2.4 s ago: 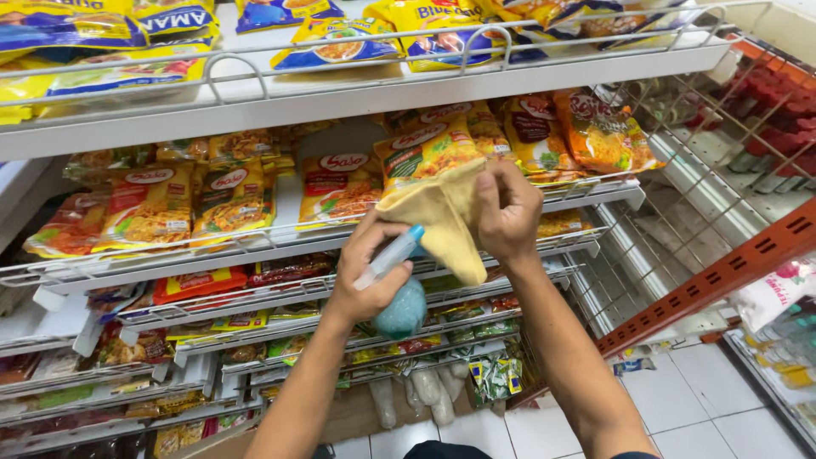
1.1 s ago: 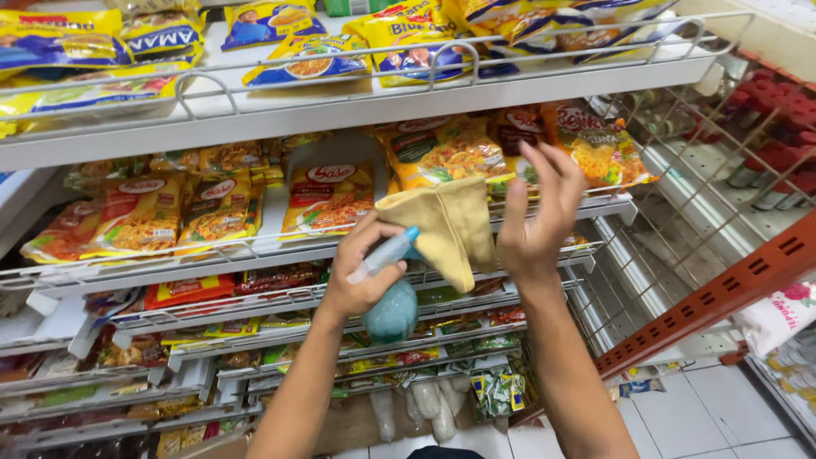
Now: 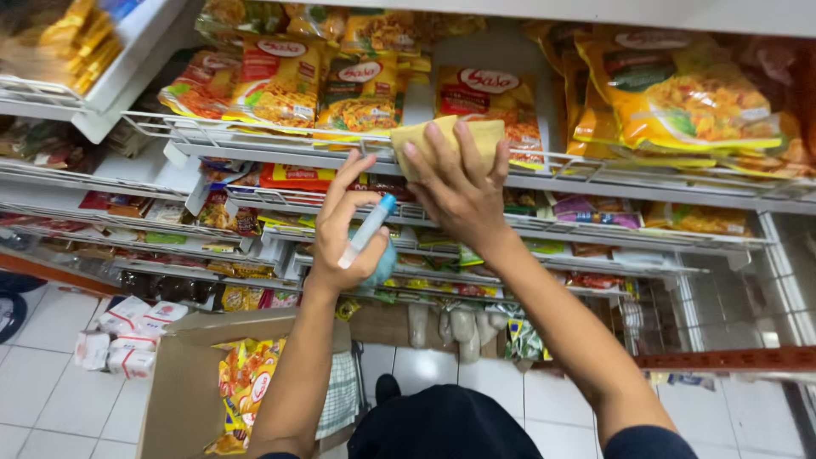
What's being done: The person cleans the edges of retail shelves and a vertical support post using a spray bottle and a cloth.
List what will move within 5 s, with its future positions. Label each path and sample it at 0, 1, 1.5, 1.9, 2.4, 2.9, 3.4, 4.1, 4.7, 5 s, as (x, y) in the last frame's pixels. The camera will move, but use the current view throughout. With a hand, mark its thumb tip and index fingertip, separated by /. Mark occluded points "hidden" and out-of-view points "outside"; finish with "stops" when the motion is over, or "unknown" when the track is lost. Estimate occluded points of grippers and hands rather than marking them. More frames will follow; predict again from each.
blue spray bottle: (374, 249) (572, 271) (655, 270) (673, 300) (656, 300) (656, 298) (649, 301) (625, 291) (622, 297) (621, 298)
yellow cleaning cloth: (446, 145) (646, 198) outside outside (706, 252) (723, 253) (761, 257) (728, 257) (743, 258) (705, 246)
left hand: (381, 227)/(380, 201) (576, 274)/(594, 249) (660, 275)/(680, 246) (677, 291)/(693, 268) (661, 298)/(665, 272) (664, 301)/(666, 272) (653, 299)/(660, 275) (632, 291)/(637, 261) (629, 292)/(637, 266) (630, 299)/(636, 270)
right hand: (415, 181)/(415, 146) (623, 215)/(644, 198) outside outside (692, 269)/(702, 263) (703, 257)/(719, 257) (767, 261)/(771, 258) (723, 257)/(739, 263) (737, 251)/(754, 257) (684, 254)/(694, 250)

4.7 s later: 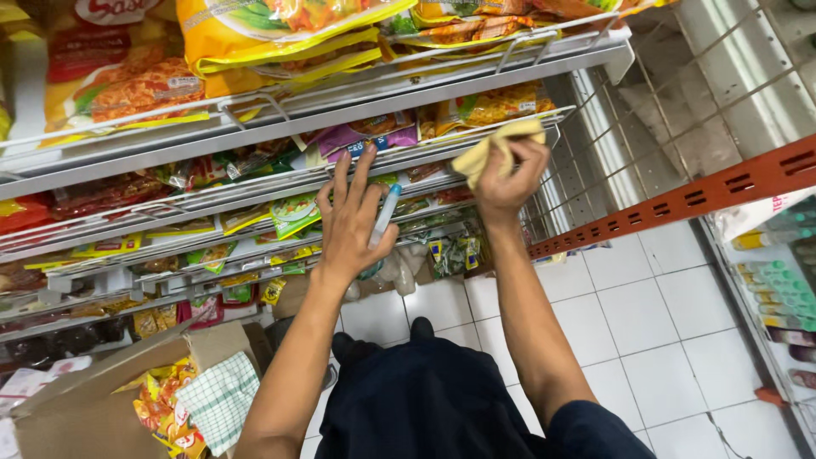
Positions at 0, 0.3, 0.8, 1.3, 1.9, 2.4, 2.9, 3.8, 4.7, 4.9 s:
blue spray bottle: (380, 232) (381, 234) (365, 242) (233, 281) (178, 293) (39, 323) outside outside outside outside
yellow cleaning cloth: (500, 145) (451, 146) (499, 148) (346, 183) (261, 188) (55, 243) outside outside outside outside
left hand: (389, 224)/(385, 192) (392, 231)/(386, 198) (376, 239)/(371, 206) (242, 275)/(230, 248) (182, 276)/(162, 248) (44, 305)/(16, 283) outside outside outside outside
right hand: (493, 139)/(509, 141) (434, 162)/(442, 154) (494, 147)/(505, 147) (325, 187)/(339, 182) (255, 205)/(257, 197) (66, 258)/(42, 257) outside outside outside outside

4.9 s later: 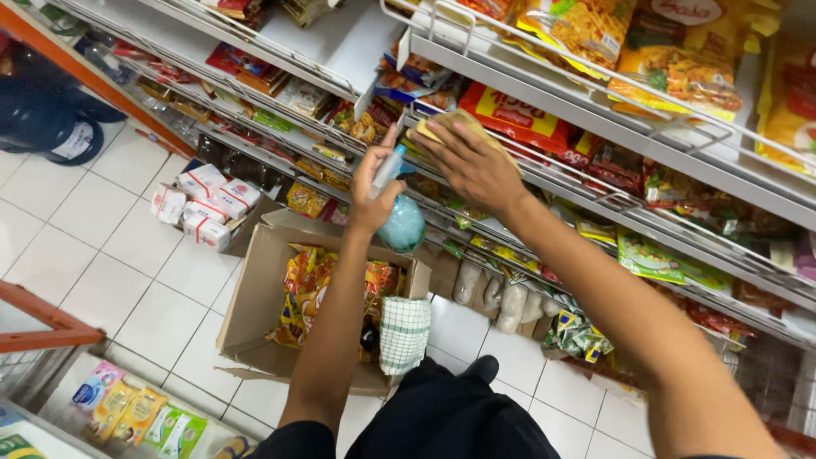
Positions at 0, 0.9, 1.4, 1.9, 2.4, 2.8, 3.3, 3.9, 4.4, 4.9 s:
blue spray bottle: (398, 207) (414, 211) (391, 203) (398, 204) (419, 215) (467, 228) (483, 247) (583, 287) (720, 351) (812, 407)
yellow cleaning cloth: (462, 134) (486, 163) (438, 139) (512, 164) (457, 148) (548, 193) (568, 201) (714, 269) outside outside
left hand: (397, 186)/(394, 161) (423, 178)/(420, 158) (391, 179)/(385, 159) (399, 177)/(397, 159) (408, 194)/(405, 180) (461, 198)/(457, 182) (446, 208)/(440, 185) (594, 271)/(618, 246) (731, 345)/(763, 329) outside
right hand: (451, 174)/(424, 141) (475, 188)/(452, 161) (427, 173)/(402, 144) (501, 197)/(471, 166) (456, 185)/(430, 156) (530, 220)/(510, 189) (553, 231)/(529, 200) (693, 285)/(684, 256) outside outside

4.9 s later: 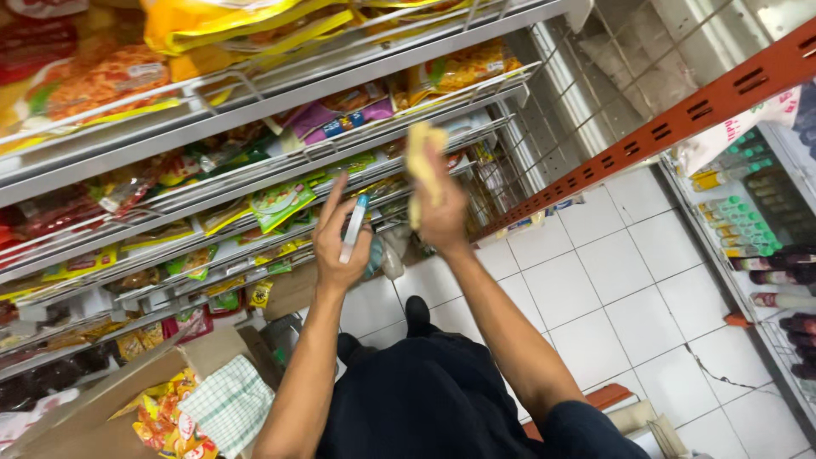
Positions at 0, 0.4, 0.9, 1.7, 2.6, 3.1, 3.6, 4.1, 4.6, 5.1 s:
blue spray bottle: (362, 245) (389, 285) (400, 326) (451, 357) outside outside (798, 257) (784, 258) (779, 241) (679, 216)
yellow cleaning cloth: (425, 166) (450, 149) (454, 267) (510, 340) outside outside outside outside outside outside
left hand: (362, 226)/(358, 201) (384, 271)/(383, 246) (398, 311)/(403, 282) (456, 340)/(471, 316) outside outside outside outside outside (735, 191)/(761, 160)
right hand: (421, 180)/(433, 146) (442, 157)/(460, 125) (468, 263)/(467, 246) (534, 343)/(515, 316) outside outside outside outside outside (794, 109)/outside

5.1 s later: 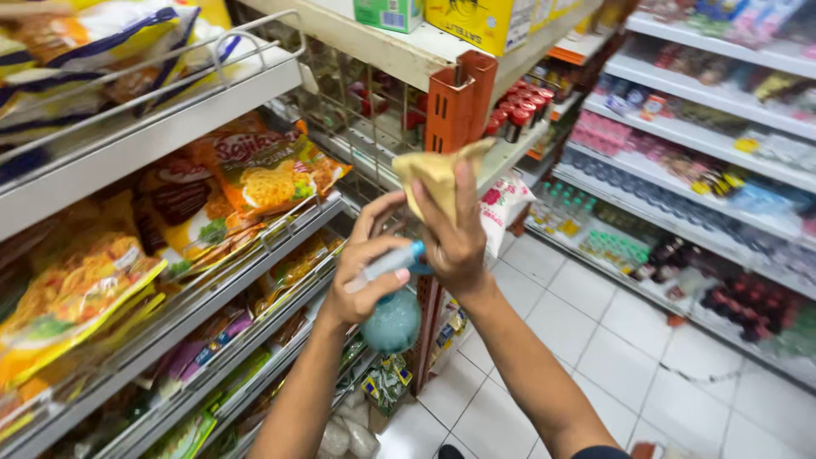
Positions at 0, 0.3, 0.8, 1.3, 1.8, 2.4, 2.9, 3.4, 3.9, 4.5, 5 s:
blue spray bottle: (390, 306) (384, 310) (401, 312) (421, 312) (420, 314) (417, 307) (411, 318) (413, 312) (419, 310) (416, 316) (420, 329)
yellow cleaning cloth: (440, 181) (461, 198) (448, 214) (514, 144) (458, 243) (483, 153) (449, 244) (462, 231) (460, 204) (450, 255) (446, 290)
left hand: (403, 279)/(414, 253) (390, 284)/(402, 261) (400, 282)/(415, 260) (417, 283)/(433, 265) (410, 289)/(426, 269) (406, 283)/(419, 266) (407, 291)/(420, 278) (412, 288)/(423, 276) (412, 287)/(421, 276) (416, 295)/(423, 285) (425, 302)/(427, 294)
right hand: (428, 214)/(416, 187) (447, 217)/(460, 193) (426, 240)/(433, 218) (496, 189)/(538, 137) (425, 266)/(467, 228) (438, 193)/(460, 172) (445, 268)/(445, 256) (433, 258)/(458, 227) (446, 243)/(466, 212) (424, 271)/(458, 252) (423, 299)/(441, 282)

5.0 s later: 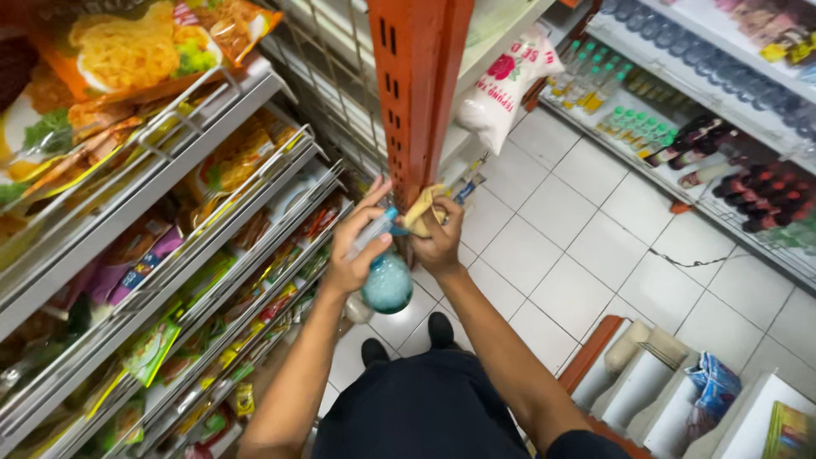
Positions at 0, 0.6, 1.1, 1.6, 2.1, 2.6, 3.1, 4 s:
blue spray bottle: (384, 270) (383, 268) (388, 275) (390, 284) (375, 309) (334, 437) outside outside
yellow cleaning cloth: (425, 209) (421, 202) (452, 192) (423, 245) (394, 255) (312, 378) outside outside
left hand: (390, 236)/(394, 223) (378, 238)/(384, 224) (389, 244)/(391, 232) (387, 253)/(388, 242) (360, 279)/(357, 266) (321, 408)/(305, 397) outside outside
right hand: (395, 221)/(418, 200) (397, 209)/(443, 174) (441, 212)/(443, 192) (433, 258)/(426, 234) (406, 269)/(386, 253) (322, 380)/(312, 367) outside outside

